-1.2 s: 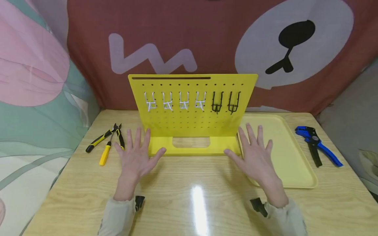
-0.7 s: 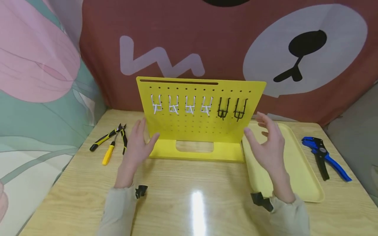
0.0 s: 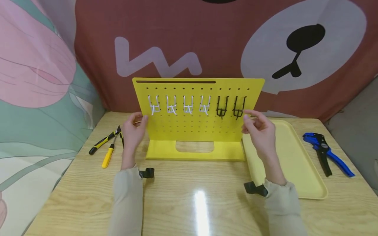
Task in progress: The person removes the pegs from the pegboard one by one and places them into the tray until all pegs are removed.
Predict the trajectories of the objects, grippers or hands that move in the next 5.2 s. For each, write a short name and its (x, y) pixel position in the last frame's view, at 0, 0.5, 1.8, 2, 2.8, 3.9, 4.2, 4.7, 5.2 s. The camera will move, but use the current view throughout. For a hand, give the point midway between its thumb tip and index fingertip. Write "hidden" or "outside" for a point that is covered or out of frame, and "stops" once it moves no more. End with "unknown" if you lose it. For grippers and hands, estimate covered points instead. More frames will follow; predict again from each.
black wire peg hook: (238, 109) (238, 108) (233, 120) (234, 123) (249, 139) (253, 136) stops
right hand: (245, 114) (237, 119) (246, 120) (248, 122) (261, 135) (262, 127) (261, 127) (260, 127) (263, 117)

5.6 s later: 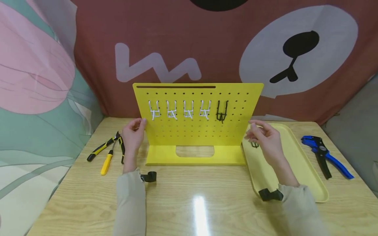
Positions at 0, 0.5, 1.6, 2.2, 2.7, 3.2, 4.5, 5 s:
black wire peg hook: (221, 113) (221, 113) (222, 112) (222, 112) (223, 115) (222, 125) (258, 132) (272, 137)
right hand: (251, 124) (231, 126) (222, 120) (223, 122) (226, 123) (230, 127) (274, 126) (287, 130)

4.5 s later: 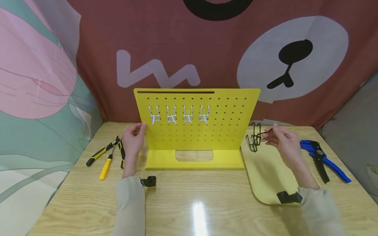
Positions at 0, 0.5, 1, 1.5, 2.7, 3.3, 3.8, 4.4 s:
black wire peg hook: (256, 136) (270, 141) (273, 144) (271, 144) stops
right hand: (271, 130) (284, 133) (284, 136) (279, 136) (273, 136) (275, 128) (250, 128) (221, 127)

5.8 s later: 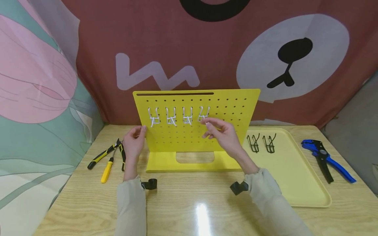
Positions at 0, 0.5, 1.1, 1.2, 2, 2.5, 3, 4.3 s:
white wire peg hook: (204, 115) (204, 114) (219, 124) (222, 128) (254, 142) (279, 141) (284, 147) (283, 146)
right hand: (205, 123) (206, 124) (225, 129) (229, 131) (265, 139) (288, 137) (293, 142) (288, 136)

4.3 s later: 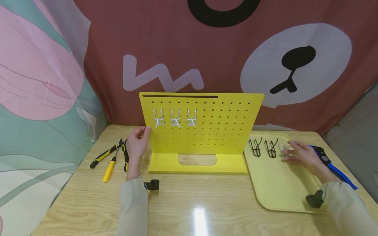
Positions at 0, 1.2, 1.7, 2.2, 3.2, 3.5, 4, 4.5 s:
white wire peg hook: (191, 119) (191, 119) (191, 119) (191, 118) (192, 120) (194, 129) (205, 143) (222, 152)
right hand: (290, 140) (216, 140) (198, 124) (191, 124) (193, 128) (200, 128) (213, 138) (230, 146)

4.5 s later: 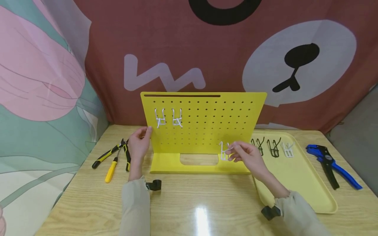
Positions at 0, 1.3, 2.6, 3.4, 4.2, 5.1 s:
white wire peg hook: (224, 152) (263, 168) (268, 168) stops
right hand: (232, 146) (270, 160) (276, 157) (238, 152) (195, 132) (177, 124)

